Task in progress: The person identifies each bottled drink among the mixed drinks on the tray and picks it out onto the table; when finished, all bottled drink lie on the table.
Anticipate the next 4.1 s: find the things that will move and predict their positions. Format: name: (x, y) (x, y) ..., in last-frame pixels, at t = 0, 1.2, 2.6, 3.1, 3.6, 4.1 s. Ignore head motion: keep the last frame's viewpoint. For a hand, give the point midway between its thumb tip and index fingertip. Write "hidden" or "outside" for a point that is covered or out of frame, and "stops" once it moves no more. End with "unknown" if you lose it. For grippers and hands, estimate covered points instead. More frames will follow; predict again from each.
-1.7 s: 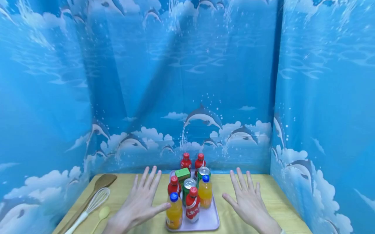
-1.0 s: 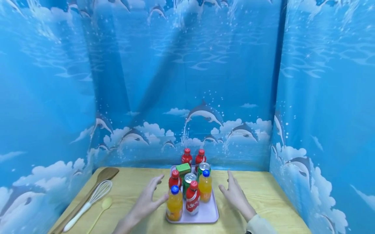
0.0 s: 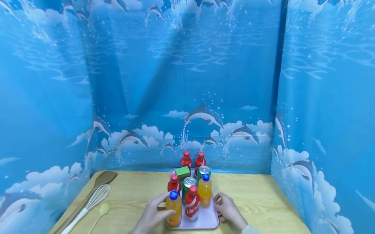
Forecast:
orange soda bottle with blue cap: (173, 210) (159, 198) (133, 168) stops
left hand: (175, 202) (159, 190) (130, 161) (129, 158) (158, 167) (173, 183)

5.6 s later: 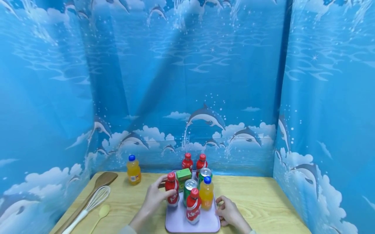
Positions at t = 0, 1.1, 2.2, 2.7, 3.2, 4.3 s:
red bottle with white markings: (172, 190) (152, 168) (151, 169) (150, 170) (152, 166) (152, 166)
left hand: (173, 183) (150, 161) (150, 163) (147, 161) (164, 157) (195, 203)

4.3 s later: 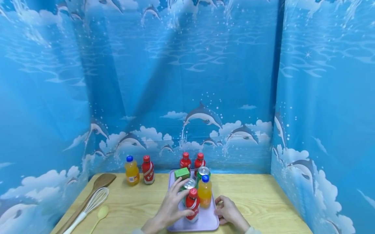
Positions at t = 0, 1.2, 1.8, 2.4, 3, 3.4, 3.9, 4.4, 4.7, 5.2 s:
red bottle with white markings: (192, 205) (173, 184) (163, 167) (162, 165) (163, 168) stops
left hand: (193, 202) (173, 180) (163, 163) (162, 160) (162, 163) (162, 165) (161, 164) (165, 156) (181, 158) (200, 174)

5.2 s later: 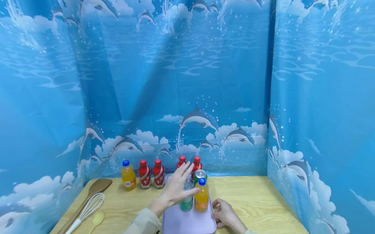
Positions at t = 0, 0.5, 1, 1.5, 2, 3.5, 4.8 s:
orange soda bottle with blue cap: (202, 195) (202, 195) (202, 195) (203, 196) (205, 191) (186, 183) (135, 181)
left hand: (197, 176) (202, 185) (202, 188) (205, 189) (206, 183) (184, 170) (133, 172)

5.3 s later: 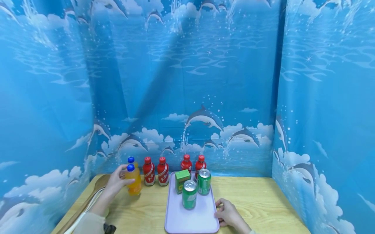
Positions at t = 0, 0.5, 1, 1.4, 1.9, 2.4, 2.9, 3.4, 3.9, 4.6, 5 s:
left hand: (132, 172) (129, 175) (127, 176) (126, 175) (135, 155) (163, 150) (180, 153) (184, 158) (186, 161) stops

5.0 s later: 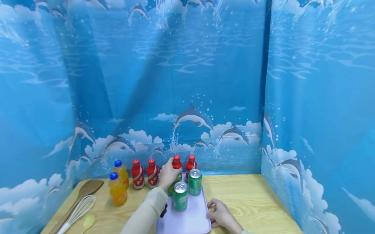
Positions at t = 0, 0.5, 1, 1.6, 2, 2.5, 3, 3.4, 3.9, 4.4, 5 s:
red bottle with white markings: (177, 165) (177, 160) (177, 155) (178, 152) (181, 154) (180, 157) (163, 162) (146, 169) (138, 178) (136, 185) (137, 189)
left hand: (177, 164) (178, 157) (178, 150) (179, 147) (180, 148) (179, 150) (163, 153) (145, 161) (137, 170) (136, 178) (137, 181)

